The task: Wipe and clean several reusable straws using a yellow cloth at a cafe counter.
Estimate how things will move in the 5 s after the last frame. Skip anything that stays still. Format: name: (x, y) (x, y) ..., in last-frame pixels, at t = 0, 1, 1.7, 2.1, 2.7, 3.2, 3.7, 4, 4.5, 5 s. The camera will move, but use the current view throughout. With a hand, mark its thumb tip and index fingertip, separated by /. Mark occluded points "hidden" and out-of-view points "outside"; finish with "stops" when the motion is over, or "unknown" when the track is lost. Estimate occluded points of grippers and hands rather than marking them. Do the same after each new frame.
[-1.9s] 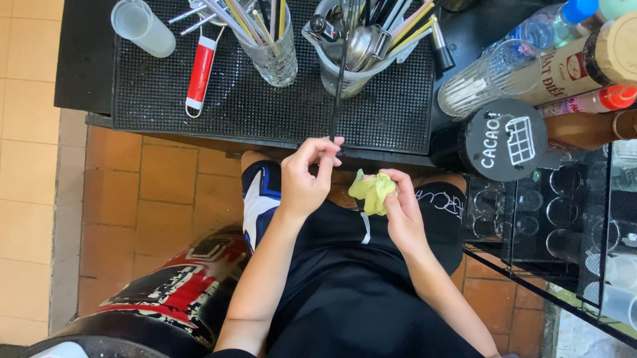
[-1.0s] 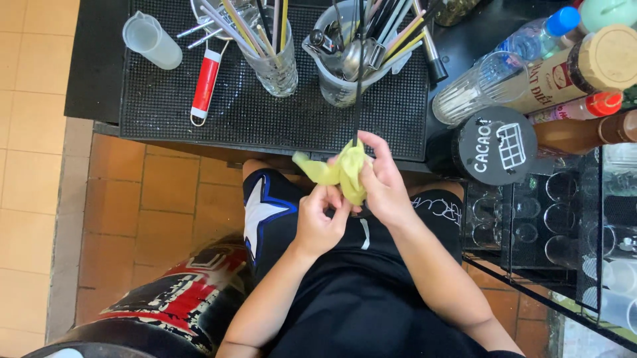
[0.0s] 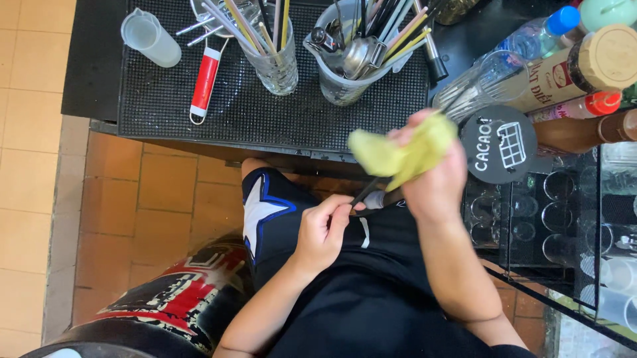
yellow cloth: (408, 151) (508, 149) (383, 180) (522, 152) (360, 195) (509, 153) (366, 199) (369, 199) (409, 186) (474, 170)
black straw with yellow band: (418, 151) (447, 172) (453, 141) (448, 170) (418, 134) (444, 171) (463, 139) (447, 135) (442, 161) (452, 168)
left hand: (347, 205)/(358, 206) (356, 213)/(364, 207) (357, 195)/(351, 189) (330, 199)/(338, 200) (347, 204)/(349, 219) (338, 209)/(330, 200) (358, 212)/(343, 209) (354, 223)/(349, 215) (357, 227)/(355, 214) (326, 197)/(338, 220)
right hand: (426, 130)/(417, 119) (537, 134)/(531, 127) (394, 176)/(384, 163) (546, 147)/(539, 136) (368, 191)/(356, 183) (535, 148)/(530, 133) (375, 198)/(368, 185) (376, 198)/(366, 183) (423, 178)/(411, 164) (507, 162)/(485, 160)

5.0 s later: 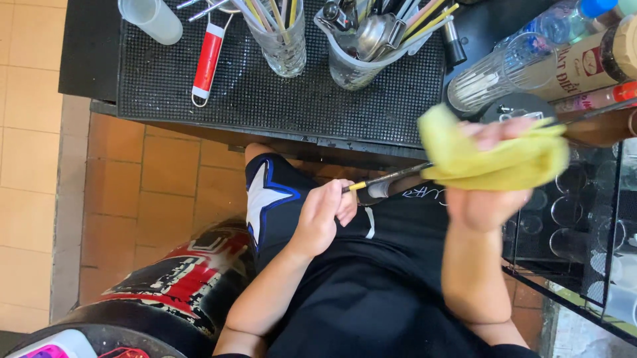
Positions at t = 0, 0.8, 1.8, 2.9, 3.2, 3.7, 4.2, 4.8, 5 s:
yellow cloth: (493, 156) (383, 192) (383, 206) (396, 200) (403, 201) (403, 203) (392, 204) stops
black straw with yellow band: (468, 154) (465, 177) outside outside (258, 2) stops
black straw with yellow band: hidden hidden hidden hidden hidden hidden outside (341, 91) (339, 97)
left hand: (333, 180)/(343, 205) (335, 184)/(346, 199) (252, 8)/(249, 7) outside outside outside outside (334, 60)/(355, 31) (344, 100)/(347, 94)
right hand: (530, 149)/(505, 146) (401, 192)/(387, 174) (392, 205)/(382, 192) (404, 194)/(390, 179) (421, 190)/(397, 173) (415, 193)/(395, 177) (404, 193)/(385, 180) (404, 195)/(384, 184) (395, 201)/(382, 187)

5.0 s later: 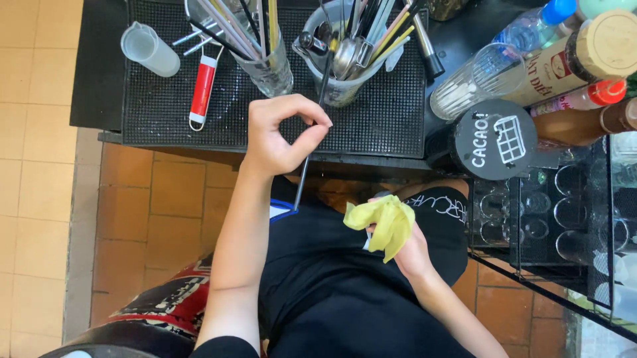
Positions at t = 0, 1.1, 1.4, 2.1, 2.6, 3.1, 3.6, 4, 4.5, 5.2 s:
yellow cloth: (383, 222) (375, 226) (373, 227) (371, 226) (367, 224) (359, 219) (361, 203) (360, 167) (352, 164) (579, 68)
black straw with yellow band: (316, 121) (280, 23) (307, 16) (313, 42) (265, 106) (300, 99) (297, 89) (334, 108) (374, 111) (436, 135)
left hand: (320, 124)/(323, 119) outside/(257, 7) outside/(273, 24) (310, 21)/(298, 11) (244, 141)/(229, 139) (281, 158)/(279, 151) (275, 161)/(292, 163) (301, 180)/(317, 190) (340, 203)/(350, 205) (353, 225)/(356, 228)
right hand: (386, 215)/(374, 201) (380, 219)/(367, 208) (375, 222)/(364, 209) (382, 217)/(365, 209) (375, 215)/(360, 206) (369, 207)/(352, 201) (372, 192)/(355, 187) (369, 159)/(352, 143) (359, 138)/(342, 145) (601, 67)/(587, 35)

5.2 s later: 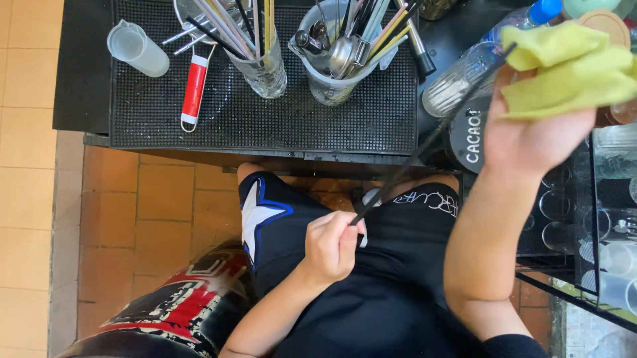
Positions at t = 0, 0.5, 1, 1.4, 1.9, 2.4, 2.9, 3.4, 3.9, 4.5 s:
yellow cloth: (567, 70) (403, 182) (521, 157) (386, 196) (359, 223) (404, 191) (341, 240) (394, 184) (374, 188) (424, 159)
black straw with yellow band: (435, 134) (478, 125) (480, 164) (447, 151) (323, 163) (293, 163) (251, 146) (293, 165) (411, 134) (448, 123)
left hand: (357, 224)/(359, 227) (363, 206)/(374, 194) (379, 215)/(379, 213) (368, 206)/(373, 195) (309, 143)/(315, 133) (271, 142)/(274, 142) (234, 133)/(239, 128) (284, 156)/(284, 149) (318, 188)/(314, 161) (366, 215)/(362, 229)
right hand: (587, 68)/(573, 38) (406, 173)/(391, 168) (562, 154)/(527, 139) (401, 183)/(377, 181) (360, 223)/(348, 222) (382, 186)/(372, 187) (348, 234)/(332, 234) (396, 174)/(373, 160) (375, 177)/(363, 174) (441, 123)/(439, 120)

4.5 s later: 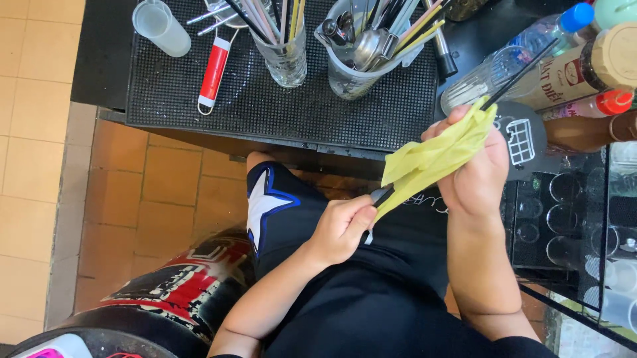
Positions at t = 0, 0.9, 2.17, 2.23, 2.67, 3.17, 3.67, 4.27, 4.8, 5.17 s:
yellow cloth: (438, 156) (376, 192) (391, 195) (392, 195) (389, 199) (387, 205) (385, 215) (406, 197) (403, 206) (400, 206)
black straw with yellow band: (466, 121) (391, 133) hidden hidden hidden outside outside (249, 7) stops
left hand: (375, 209)/(369, 223) (365, 208)/(365, 206) outside outside outside outside outside (386, 7)/outside outside outside
right hand: (459, 121)/(457, 118) (370, 190)/(359, 179) (403, 194)/(384, 173) (404, 194)/(385, 174) (400, 199)/(380, 180) (398, 204)/(379, 187) (394, 213)/(374, 197) (428, 188)/(401, 169) (427, 194)/(399, 176) (422, 195)/(395, 178)

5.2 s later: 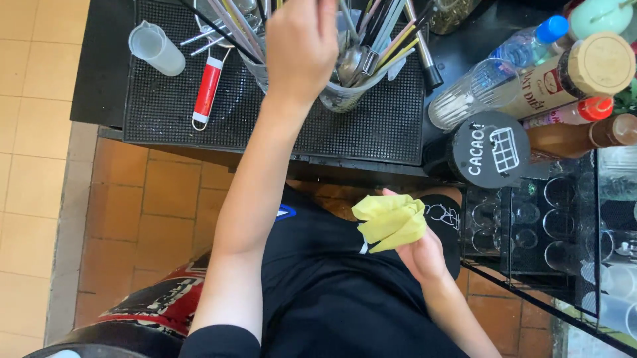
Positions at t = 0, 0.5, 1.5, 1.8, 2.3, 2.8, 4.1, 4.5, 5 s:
yellow cloth: (391, 220) (384, 222) (376, 227) (379, 228) (375, 229) (373, 229) (366, 223) (371, 215) (383, 181)
light blue straw: (347, 18) (315, 84) (320, 22) (330, 29) (345, 40) (326, 59) (323, 64) (326, 70) (338, 86)
left hand: outside (281, 131)/(318, 66) (328, 33)/(315, 0) (332, 8)/(335, 5) (342, 24)/(345, 10) (328, 55)/(324, 33) (314, 146)/(311, 132) (313, 149)/(315, 136) (325, 164)/(326, 153)
right hand: (412, 209)/(387, 192) (404, 212)/(381, 196) (395, 218)/(372, 205) (396, 219)/(373, 205) (391, 220)/(369, 207) (390, 220)/(367, 207) (383, 213)/(360, 204) (388, 204)/(365, 194) (401, 173)/(373, 163)

